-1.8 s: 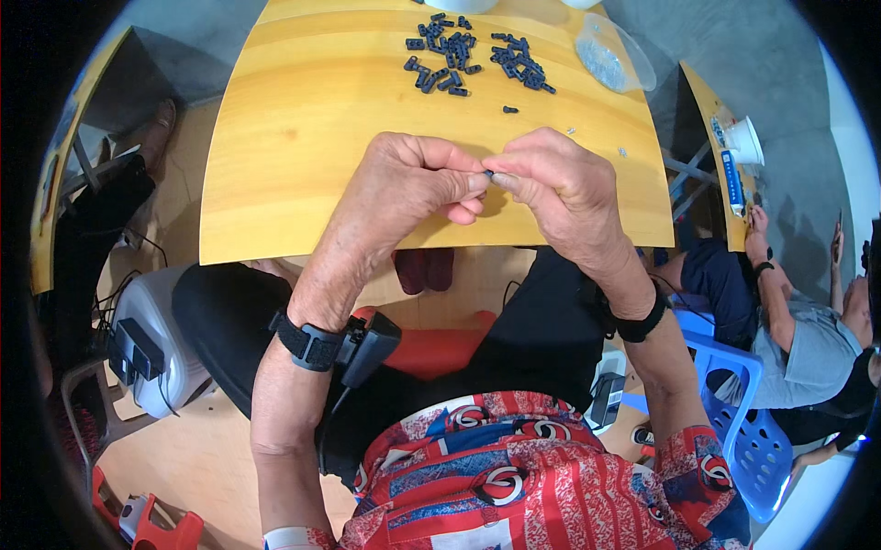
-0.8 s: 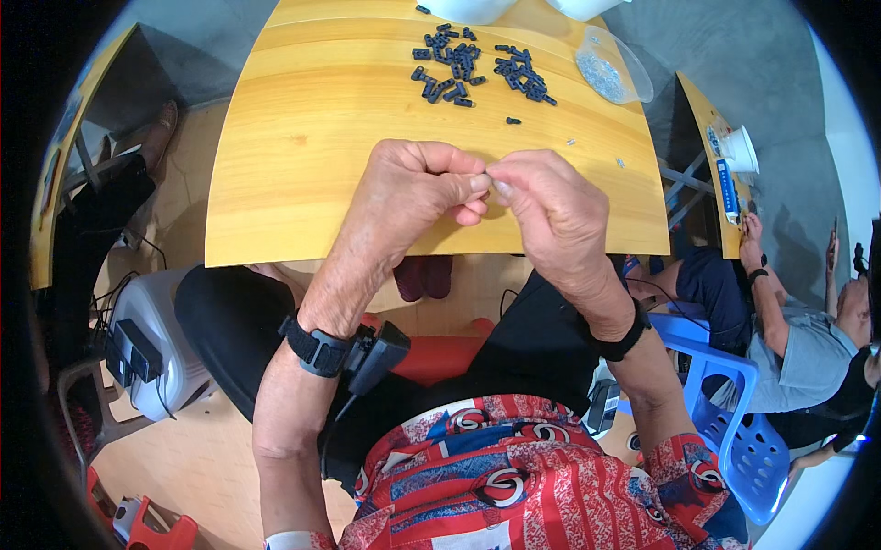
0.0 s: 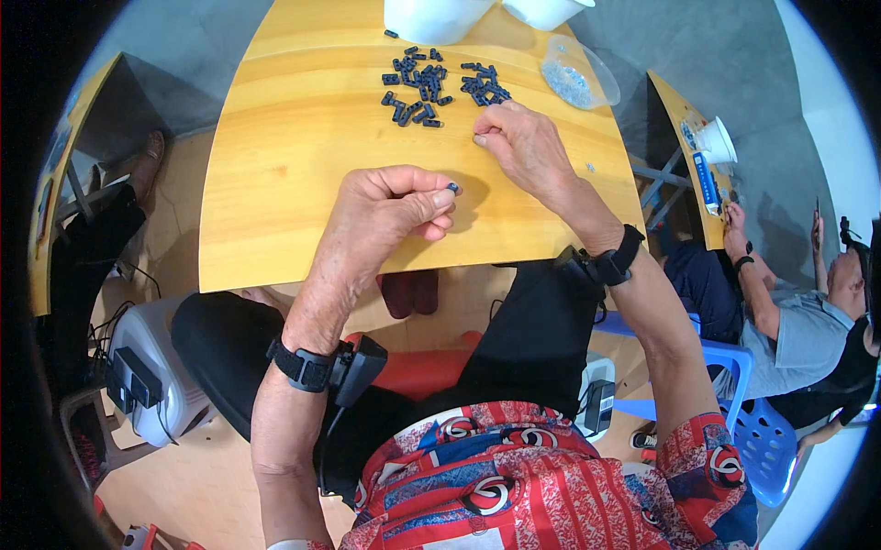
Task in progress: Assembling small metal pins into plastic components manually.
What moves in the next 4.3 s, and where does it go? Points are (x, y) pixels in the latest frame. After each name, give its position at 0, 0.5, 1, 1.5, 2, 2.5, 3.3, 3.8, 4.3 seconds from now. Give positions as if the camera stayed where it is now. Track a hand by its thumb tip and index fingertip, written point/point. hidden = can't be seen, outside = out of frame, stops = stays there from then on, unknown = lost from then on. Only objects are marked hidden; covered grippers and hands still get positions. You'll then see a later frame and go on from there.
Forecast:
small black plastic housing: (453, 188) (452, 184) (446, 179) (443, 180) (439, 173) (445, 177) (446, 186) (451, 192) (456, 198)
small black plastic plunger: (470, 153) (465, 162) (451, 171) (446, 175) (441, 166) (449, 169) hidden hidden hidden
left hand: (445, 196)/(450, 194) (444, 193)/(447, 190) (438, 190)/(443, 186) (438, 188)/(445, 188) (435, 181)/(440, 179) (437, 187)/(442, 185) (442, 194)/(452, 196) (438, 216)/(449, 218) (435, 197)/(443, 202)
right hand: (480, 140)/(484, 129) (470, 158)/(456, 154) (455, 168)/(447, 163) (448, 169)/(448, 168) (450, 170)/(446, 169) (447, 204)/(459, 171) (453, 203)/(473, 197) (448, 230)/(476, 225) (468, 215)/(476, 202)

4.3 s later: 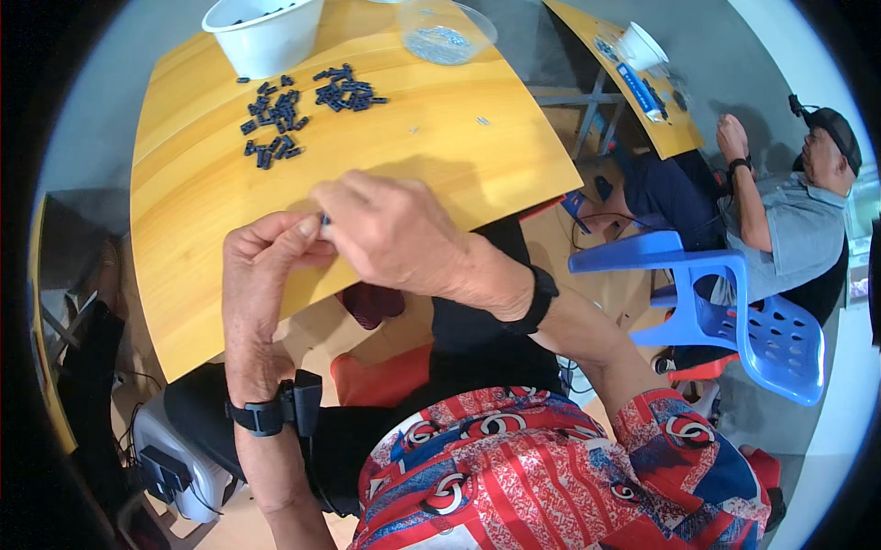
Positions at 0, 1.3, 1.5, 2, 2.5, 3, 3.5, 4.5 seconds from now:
small black plastic housing: hidden hidden hidden (364, 121) (364, 121) (364, 121) (364, 121) (333, 185)
left hand: (307, 225)/(320, 225) (310, 219)/(317, 215) (311, 226)/(318, 221) (317, 227)/(321, 223) (326, 223)/(325, 218) (344, 214)/(342, 207) (342, 208)/(343, 201) (322, 193)/(330, 197)
right hand: (338, 232)/(339, 216) (391, 85)/(380, 77) (369, 95)/(356, 79) (360, 95)/(346, 88) (371, 62)/(362, 55) (357, 69)/(348, 61) (364, 86)/(363, 79) (348, 187)/(341, 173)

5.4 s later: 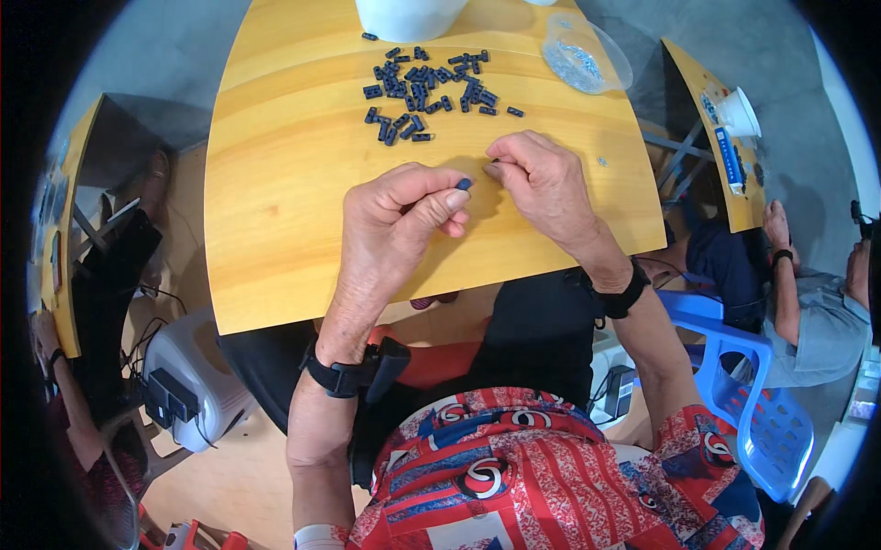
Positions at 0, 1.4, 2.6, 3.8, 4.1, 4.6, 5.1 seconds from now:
small black plastic housing: (464, 183) (500, 232) (468, 183) (452, 175) (453, 180) (455, 179) (443, 163)
tiny silver metal spring pin: (542, 153) (542, 153) (497, 167) (456, 169) hidden hidden hidden
left hand: (457, 197)/(464, 186) (488, 239)/(493, 234) (455, 193)/(460, 187) (440, 187)/(447, 183) (443, 192)/(450, 185) (445, 190)/(452, 183) (431, 175)/(440, 170)
right hand: (494, 169)/(496, 158) (518, 225)/(521, 215) (504, 168)/(481, 165) (463, 168)/(452, 158) (460, 175)/(453, 167) (461, 178)/(453, 170) (467, 167)/(456, 147)

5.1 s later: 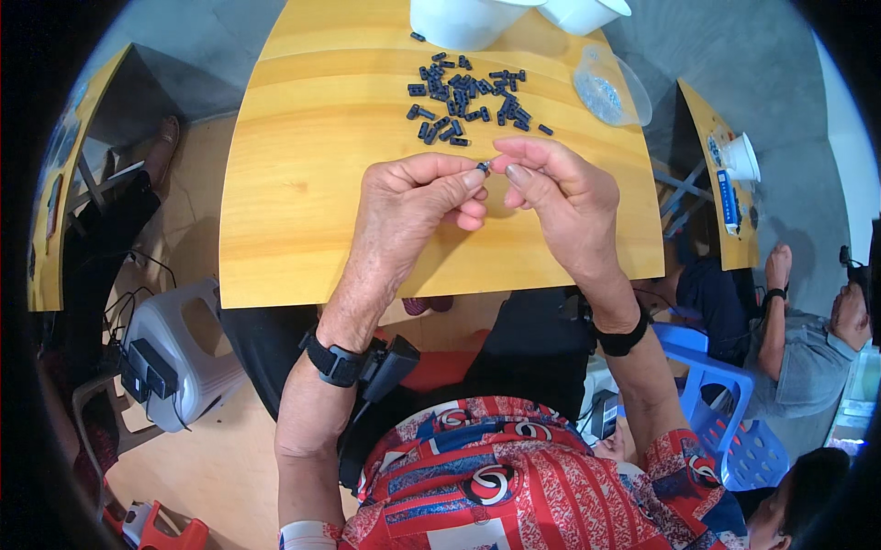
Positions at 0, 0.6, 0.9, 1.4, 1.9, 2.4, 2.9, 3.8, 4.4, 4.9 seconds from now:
small black plastic housing: (483, 168) (485, 174) (481, 182) (476, 194) (459, 190) (446, 181) (467, 182) (475, 175) stops
small black plastic plunger: (525, 175) (525, 175) (525, 175) (525, 175) (525, 175) (522, 175) (495, 167) (479, 165) hidden hidden
left hand: (472, 176)/(480, 173) (480, 184)/(485, 181) (485, 209)/(490, 209) (468, 204)/(473, 201) (449, 202)/(456, 197) (437, 190)/(444, 187) (456, 193)/(462, 188) (467, 186)/(473, 181) (467, 182)/(475, 178) (461, 181)/(469, 180)
right hand: (508, 174)/(500, 155) (511, 188)/(502, 173) (516, 211)/(506, 201) (467, 140)/(470, 133) (470, 90)/(471, 92) (531, 171)/(536, 165) (498, 169)/(486, 169) (486, 158)/(475, 152) (478, 161)/(478, 160) (475, 170)/(482, 169)

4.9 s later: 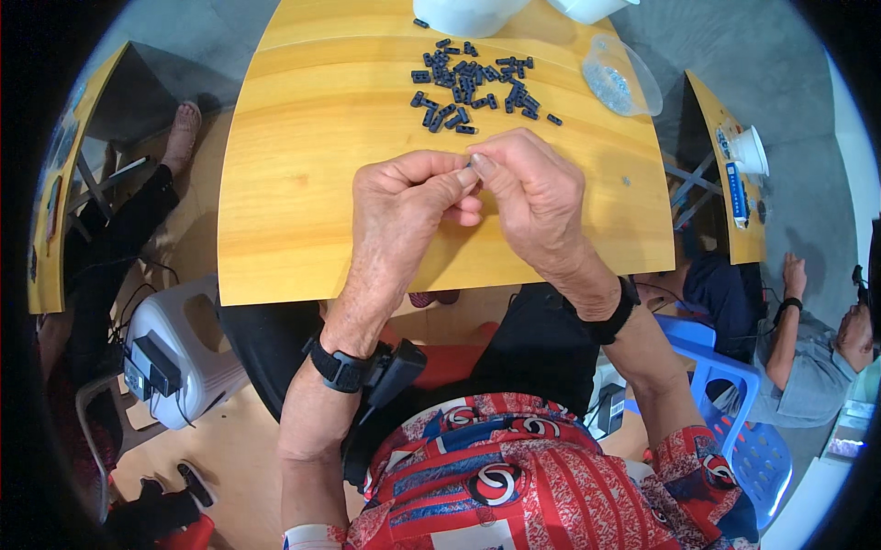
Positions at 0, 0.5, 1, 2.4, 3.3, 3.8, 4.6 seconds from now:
left hand: (463, 172)/(472, 172) (468, 170)/(474, 166) (468, 177)/(483, 180) (473, 160)/(476, 163) (478, 176)/(486, 160) (484, 183)/(490, 170) (497, 190)/(503, 180)
right hand: (478, 162)/(485, 160) (492, 174)/(495, 127) (481, 185)/(502, 179) (662, 218)/(664, 206) (552, 114)/(541, 102) (559, 82)/(544, 72) (519, 64)/(515, 55)

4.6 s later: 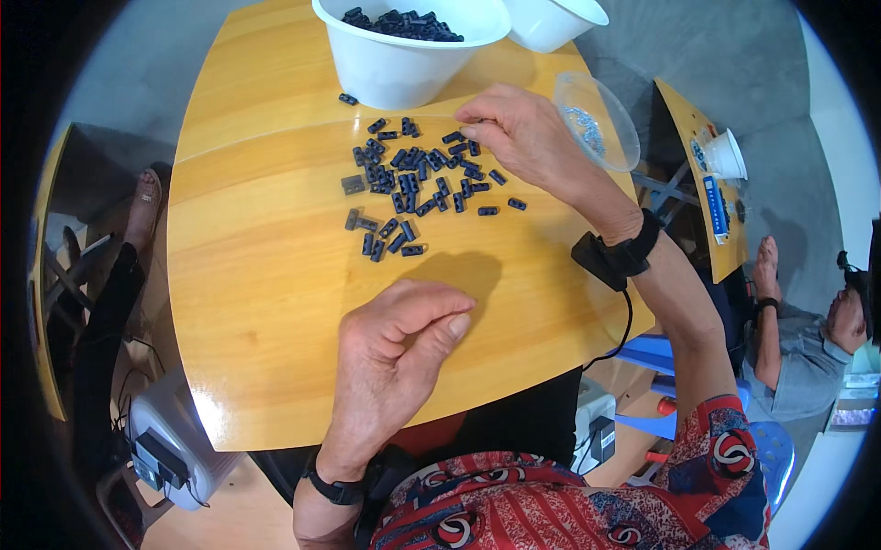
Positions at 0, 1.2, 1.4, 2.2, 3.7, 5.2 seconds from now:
small black plastic housing: (487, 210) (487, 210) (479, 210) (471, 336) (472, 324) (478, 333)
left hand: (459, 326)/(465, 311) (452, 318)/(455, 310) (450, 320)/(453, 310) (446, 321)/(459, 307) (459, 326)/(462, 319) (468, 338)/(466, 329)
right hand: (475, 128)/(469, 116) (510, 212)/(504, 198) (497, 217)/(494, 207) (486, 327)/(487, 312) (486, 273)/(480, 262) (559, 135)/(558, 113)

